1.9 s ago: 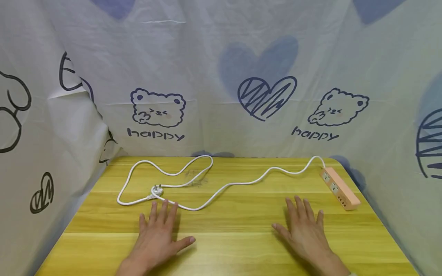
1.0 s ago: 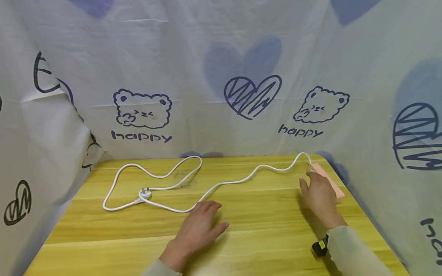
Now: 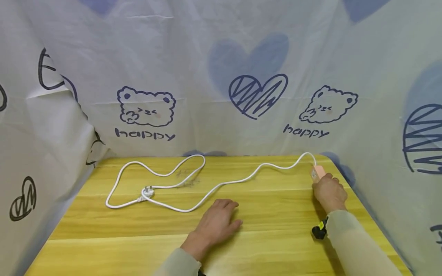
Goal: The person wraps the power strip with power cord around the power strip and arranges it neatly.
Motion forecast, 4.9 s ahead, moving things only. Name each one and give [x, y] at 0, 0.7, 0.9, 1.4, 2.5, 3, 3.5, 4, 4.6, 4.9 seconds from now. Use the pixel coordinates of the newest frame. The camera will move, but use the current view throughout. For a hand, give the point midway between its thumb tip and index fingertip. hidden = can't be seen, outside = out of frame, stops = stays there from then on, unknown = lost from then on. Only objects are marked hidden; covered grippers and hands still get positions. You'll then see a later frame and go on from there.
pink power strip with white cord: [325, 180] [298, 187] [290, 191] [278, 195] [256, 216] [264, 205] [276, 198] [270, 197] [264, 196] [258, 187]
left hand: [237, 208] [240, 208] [244, 207] [249, 197] [197, 164] [211, 183] [209, 180] [197, 179] [213, 202] [232, 229]
right hand: [315, 181] [294, 183] [286, 186] [276, 192] [249, 213] [257, 201] [268, 189] [264, 190] [256, 189] [252, 186]

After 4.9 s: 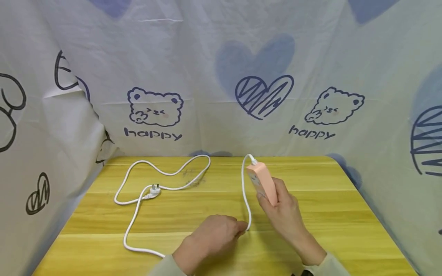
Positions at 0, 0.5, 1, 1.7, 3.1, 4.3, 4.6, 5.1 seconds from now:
pink power strip with white cord: [264, 186] [249, 197] [243, 220] [263, 205] [239, 231] [255, 200] [263, 200] [273, 188]
left hand: [237, 228] [245, 222] [235, 196] [220, 199] [238, 198] [236, 205] [227, 206] [216, 212]
right hand: [258, 186] [252, 195] [244, 211] [257, 199] [241, 229] [250, 196] [255, 196] [265, 188]

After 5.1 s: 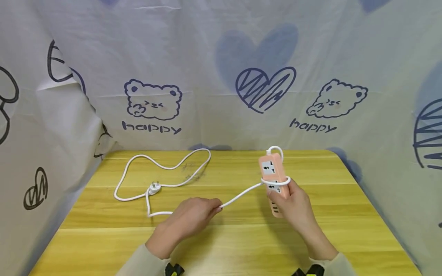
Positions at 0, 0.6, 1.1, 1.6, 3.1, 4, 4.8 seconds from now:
pink power strip with white cord: [274, 182] [260, 184] [243, 218] [242, 217] [276, 175] [272, 178] [249, 200]
left hand: [217, 207] [221, 200] [232, 189] [234, 195] [200, 197] [202, 185] [228, 180]
right hand: [266, 183] [262, 189] [252, 222] [244, 219] [272, 180] [269, 185] [253, 206]

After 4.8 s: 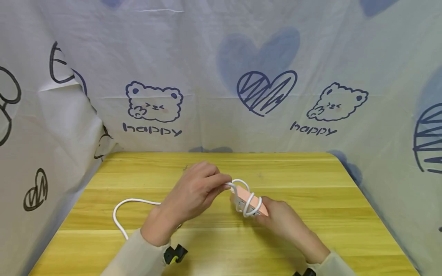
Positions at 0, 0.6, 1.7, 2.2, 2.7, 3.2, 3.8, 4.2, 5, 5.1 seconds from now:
pink power strip with white cord: [249, 202] [237, 229] [249, 188] [258, 180] [261, 179] [260, 177] [271, 169] [250, 190] [231, 236] [232, 238]
left hand: [229, 182] [238, 178] [229, 193] [223, 201] [223, 213] [224, 219] [216, 210] [227, 196] [232, 189] [230, 190]
right hand: [253, 209] [241, 232] [247, 193] [254, 188] [254, 186] [256, 187] [271, 179] [257, 198] [242, 232] [240, 233]

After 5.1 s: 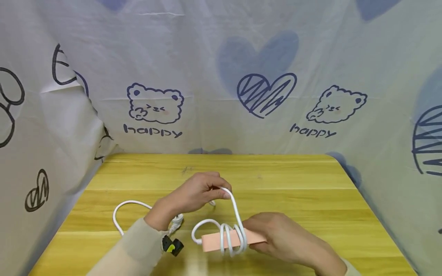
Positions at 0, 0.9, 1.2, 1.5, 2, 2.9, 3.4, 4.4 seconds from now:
pink power strip with white cord: [232, 238] [236, 194] [241, 184] [260, 165] [275, 158] [282, 159] [275, 165] [221, 229]
right hand: [239, 234] [242, 193] [245, 185] [258, 172] [272, 164] [277, 164] [275, 171] [228, 222]

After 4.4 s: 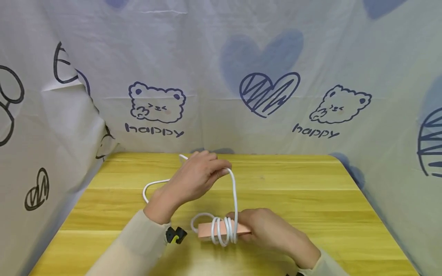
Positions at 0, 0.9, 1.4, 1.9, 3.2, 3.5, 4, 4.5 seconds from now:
pink power strip with white cord: [223, 230] [233, 202] [249, 178] [284, 161] [272, 171] [253, 189] [230, 232] [229, 228]
left hand: [226, 170] [216, 194] [232, 207] [209, 203] [192, 177] [205, 171] [220, 166] [215, 177]
right hand: [229, 222] [242, 199] [251, 185] [279, 170] [274, 179] [259, 196] [241, 232] [236, 224]

